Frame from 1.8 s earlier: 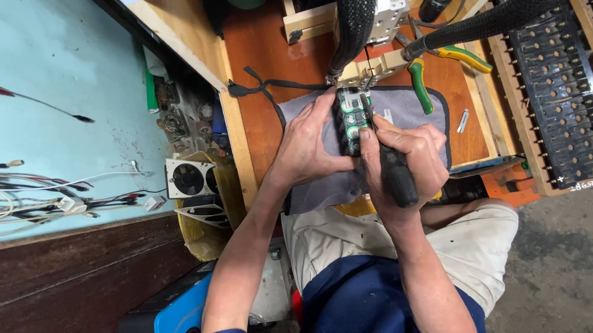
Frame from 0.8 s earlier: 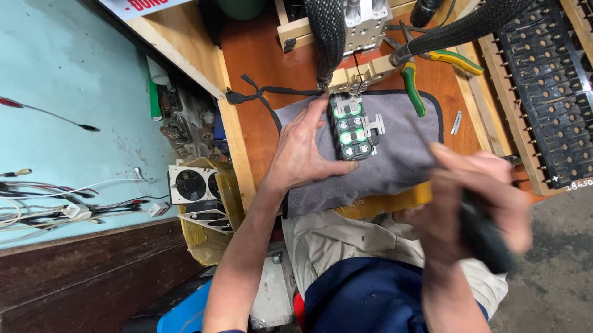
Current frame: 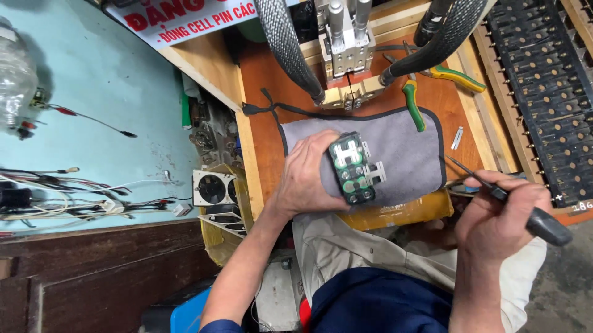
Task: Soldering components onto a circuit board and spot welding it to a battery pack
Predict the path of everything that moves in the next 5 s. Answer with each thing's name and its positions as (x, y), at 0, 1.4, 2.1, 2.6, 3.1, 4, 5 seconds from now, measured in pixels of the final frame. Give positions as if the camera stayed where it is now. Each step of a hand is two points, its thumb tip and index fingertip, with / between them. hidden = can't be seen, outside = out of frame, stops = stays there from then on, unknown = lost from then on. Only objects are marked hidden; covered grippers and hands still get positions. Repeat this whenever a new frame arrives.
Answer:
green-celled battery pack: (352, 168) (351, 152) stops
black-handled screwdriver: (514, 203) (456, 184) (411, 170) (408, 160) (405, 158) (406, 153) (407, 140)
right hand: (534, 187)/(507, 188) (434, 165)/(445, 165) (382, 157)/(395, 154) (383, 145)/(398, 145) (379, 140)/(394, 146) (377, 137)/(391, 135) (379, 119)/(392, 131)

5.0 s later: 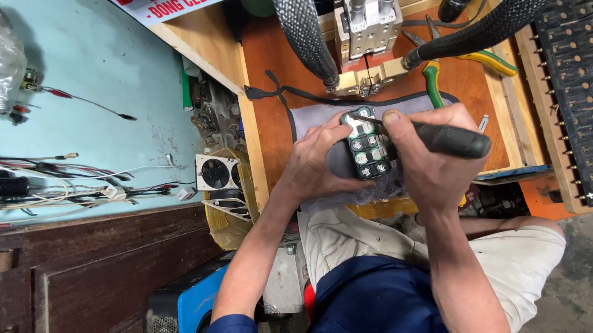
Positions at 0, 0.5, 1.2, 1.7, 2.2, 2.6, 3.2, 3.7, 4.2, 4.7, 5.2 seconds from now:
green-celled battery pack: (365, 143) (365, 144) (368, 134) (370, 132) (372, 129) (375, 127) (378, 122) stops
black-handled screwdriver: (426, 134) (433, 121) (409, 173) (393, 171) (394, 168) (395, 169) (396, 166) (394, 163) stops
left hand: (370, 182)/(348, 130) (371, 183)/(349, 130) (371, 176)/(354, 122) (373, 174)/(358, 120) (372, 171)/(359, 118) (374, 168)/(353, 110) (386, 167)/(362, 99) (377, 163)/(363, 96) (376, 158)/(364, 93) (373, 152)/(363, 96) (374, 151)/(364, 96)
right hand: (395, 110)/(409, 124) (399, 102)/(414, 113) (378, 155)/(390, 152) (366, 150)/(376, 151) (373, 145)/(378, 147) (374, 142)/(382, 148) (376, 139)/(383, 146) stops

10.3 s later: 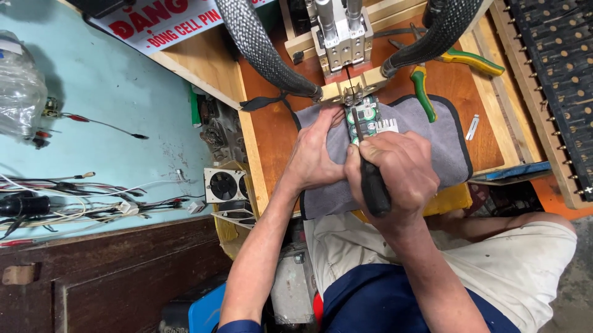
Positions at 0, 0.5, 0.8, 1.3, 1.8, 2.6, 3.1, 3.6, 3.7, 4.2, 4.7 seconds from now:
black-handled screwdriver: (370, 168) (406, 194) (404, 192) (396, 186) (382, 186) (367, 185) (370, 189) (409, 183) (405, 179) (390, 183) (399, 181)
left hand: (361, 157)/(354, 102) (372, 175)/(347, 108) (371, 178)/(341, 118) (368, 176)/(353, 127) (366, 174)/(339, 111) (358, 161)/(346, 108) (358, 168)/(348, 106) (372, 174)/(346, 108) stops
right hand: (355, 142)/(358, 150) (376, 162)/(387, 170) (380, 168)/(392, 172) (375, 164)/(388, 169) (362, 164)/(374, 169) (352, 157)/(361, 171) (350, 163)/(357, 173) (383, 154)/(396, 161) (379, 156)/(389, 162) (370, 159)/(383, 170) (378, 157)/(392, 171)

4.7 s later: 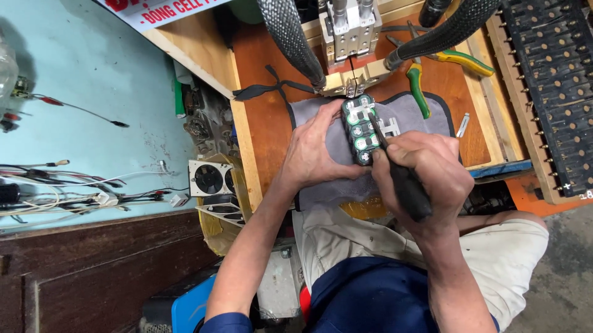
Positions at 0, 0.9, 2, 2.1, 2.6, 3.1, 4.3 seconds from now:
black-handled screwdriver: (400, 173) (400, 175) (381, 176) (382, 178) (381, 174) stops
left hand: (367, 168)/(343, 100) (368, 166)/(346, 98) (360, 162)/(347, 95) stops
right hand: (379, 149)/(393, 163) (379, 149)/(392, 161) (360, 150)/(368, 156) (362, 152)/(369, 158) (362, 148)/(367, 154) (362, 145)/(367, 151) (364, 142)/(368, 150)

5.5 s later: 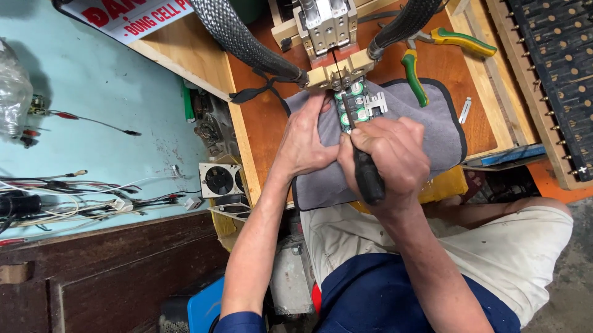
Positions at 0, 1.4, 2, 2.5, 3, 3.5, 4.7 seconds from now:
black-handled screwdriver: (361, 157) (361, 156) (360, 156) (363, 157) (382, 155) (375, 152) (367, 152)
left hand: (352, 140)/(341, 85) (353, 137)/(341, 84) (356, 138)/(340, 83) (354, 141)/(335, 81) (362, 148)/(333, 87) (363, 148)/(332, 88) (354, 142)/(325, 92)
right hand: (346, 129)/(349, 138) (347, 128)/(348, 138) (347, 129)/(348, 137) (346, 130)/(349, 138) (357, 129)/(364, 134) (354, 128)/(358, 134) (352, 127)/(352, 136)

